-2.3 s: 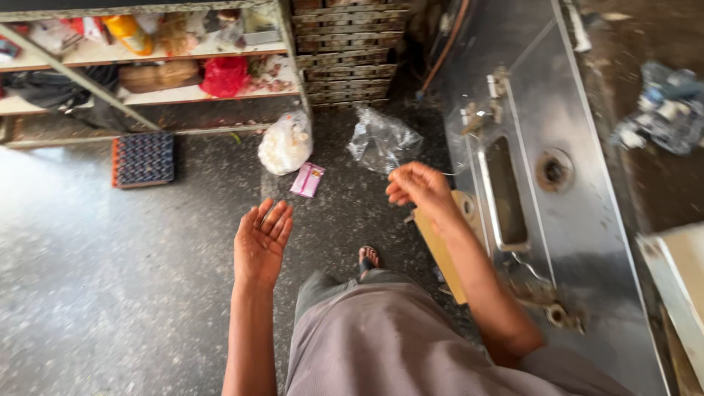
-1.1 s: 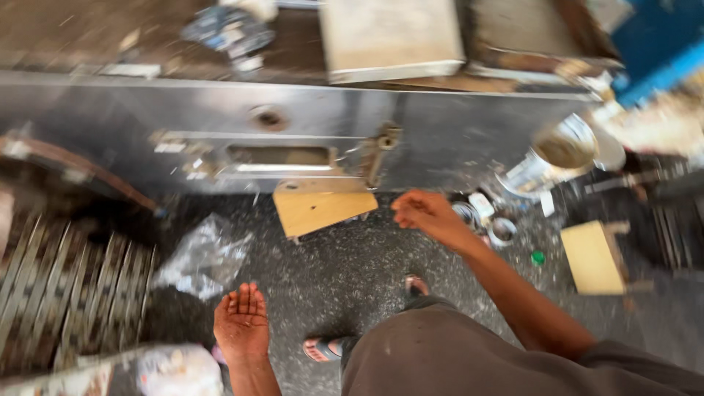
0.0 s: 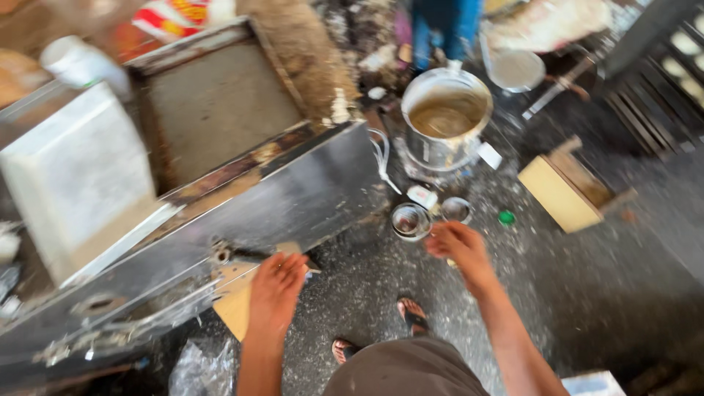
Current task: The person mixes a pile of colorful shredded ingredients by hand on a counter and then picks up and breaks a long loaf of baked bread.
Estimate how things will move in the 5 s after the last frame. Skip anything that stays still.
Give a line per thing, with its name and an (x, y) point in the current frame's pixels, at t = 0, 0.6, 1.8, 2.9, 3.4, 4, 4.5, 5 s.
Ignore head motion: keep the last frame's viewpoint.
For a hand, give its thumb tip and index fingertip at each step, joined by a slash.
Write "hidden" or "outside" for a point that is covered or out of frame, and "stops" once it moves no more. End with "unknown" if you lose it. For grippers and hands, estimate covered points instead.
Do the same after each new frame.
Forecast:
left hand: (270, 259)/(282, 259) (266, 288)/(283, 278) (265, 265)/(283, 258) (324, 245)/(340, 242) (235, 345)/(250, 328) outside outside outside
right hand: (443, 230)/(433, 230) (317, 182)/(320, 157) (245, 168)/(251, 158) (481, 200)/(461, 220) (337, 229)/(339, 253) (214, 330)/(226, 351) outside outside

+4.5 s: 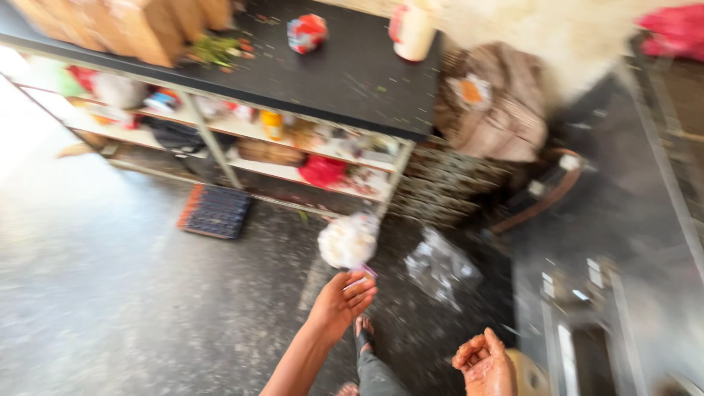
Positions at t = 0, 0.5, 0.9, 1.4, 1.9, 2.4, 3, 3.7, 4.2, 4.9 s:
left hand: (346, 274)/(362, 276) (159, 272)/(175, 264) (81, 287)/(97, 276) outside outside outside outside outside outside outside
right hand: (494, 331)/(480, 345) (322, 145)/(317, 160) (179, 144)/(179, 160) outside outside outside outside outside outside outside

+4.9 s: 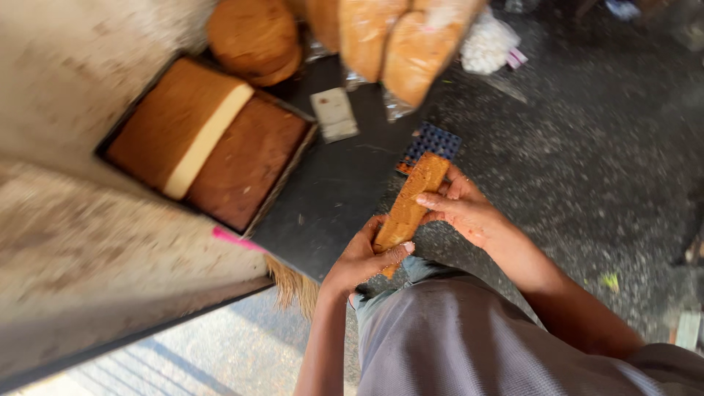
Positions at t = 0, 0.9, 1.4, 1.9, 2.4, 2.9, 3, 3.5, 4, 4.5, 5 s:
long brown loaf of baked bread: (409, 209) (685, 161) outside outside outside outside outside outside outside outside outside
left hand: (410, 245)/(400, 217) (677, 152)/(636, 156) outside outside outside outside outside outside outside outside outside
right hand: (424, 196)/(422, 166) outside outside outside outside outside outside outside outside outside outside

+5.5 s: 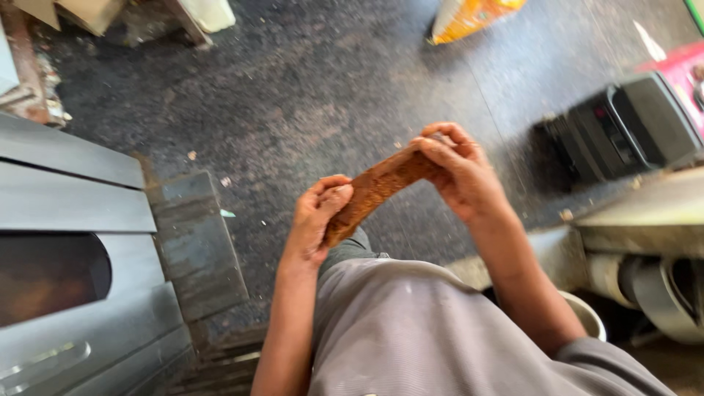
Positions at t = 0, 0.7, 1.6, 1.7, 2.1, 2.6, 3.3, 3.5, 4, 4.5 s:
long brown loaf of baked bread: (380, 187) outside outside outside outside outside outside outside outside outside
left hand: (345, 188)/(346, 178) outside outside outside outside outside outside outside outside outside
right hand: (429, 141)/(429, 129) outside outside outside outside outside outside outside outside outside

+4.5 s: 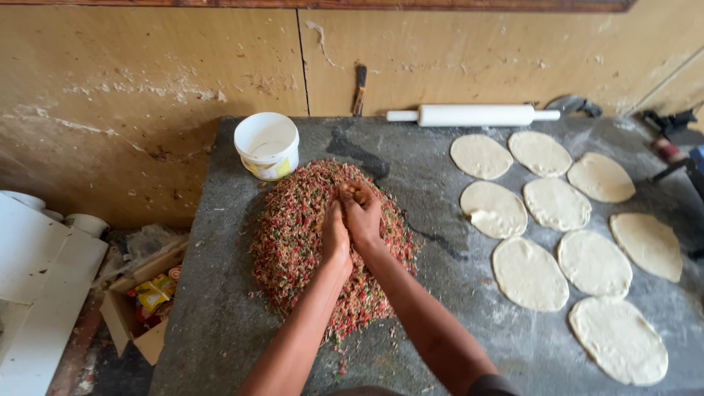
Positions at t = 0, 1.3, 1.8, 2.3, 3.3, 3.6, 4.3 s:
long brown loaf of baked bread: (349, 209) (345, 211) (340, 201) (334, 208) (348, 210) (341, 217) (345, 207)
left hand: (332, 206)/(343, 201) (337, 197)/(352, 207) (333, 190)/(347, 198) (333, 194)/(347, 202) (341, 193)/(358, 197) (326, 193)/(346, 200) (336, 187)/(342, 179)
right hand: (345, 189)/(343, 187) (342, 176)/(334, 178) (338, 194)/(334, 182) (336, 198)/(321, 183) (347, 183)/(340, 172) (340, 204)/(336, 189) (344, 168)/(338, 155)

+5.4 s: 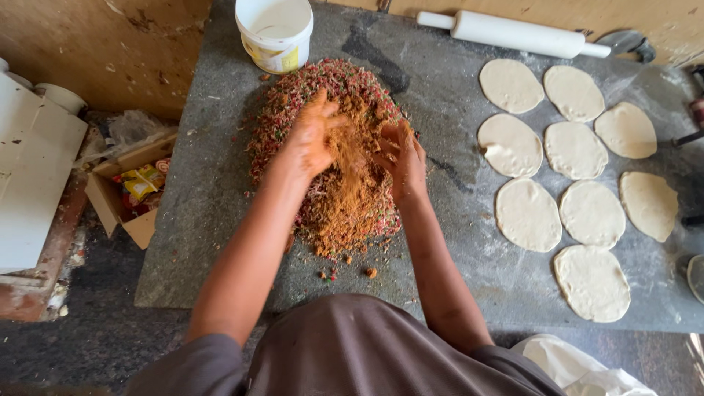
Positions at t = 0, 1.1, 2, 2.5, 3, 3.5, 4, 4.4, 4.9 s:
long brown loaf of baked bread: (354, 160) (333, 186) (335, 158) (347, 149) (355, 139) (361, 112) (350, 119) (336, 130) (356, 131)
left hand: (319, 89)/(326, 99) (268, 194)/(273, 199) (312, 126)/(327, 145) (342, 123)/(353, 122) (352, 95)/(366, 105) (352, 77)/(371, 79) (325, 88)/(341, 94) (312, 102)/(332, 102) (345, 105)/(364, 110)
right hand: (404, 124)/(388, 127) (350, 159)/(348, 147) (354, 137)/(357, 131) (355, 120)/(338, 123) (360, 98)/(346, 80) (370, 62)/(365, 36) (351, 109)/(351, 108) (341, 127)/(329, 121) (355, 107)/(340, 117)

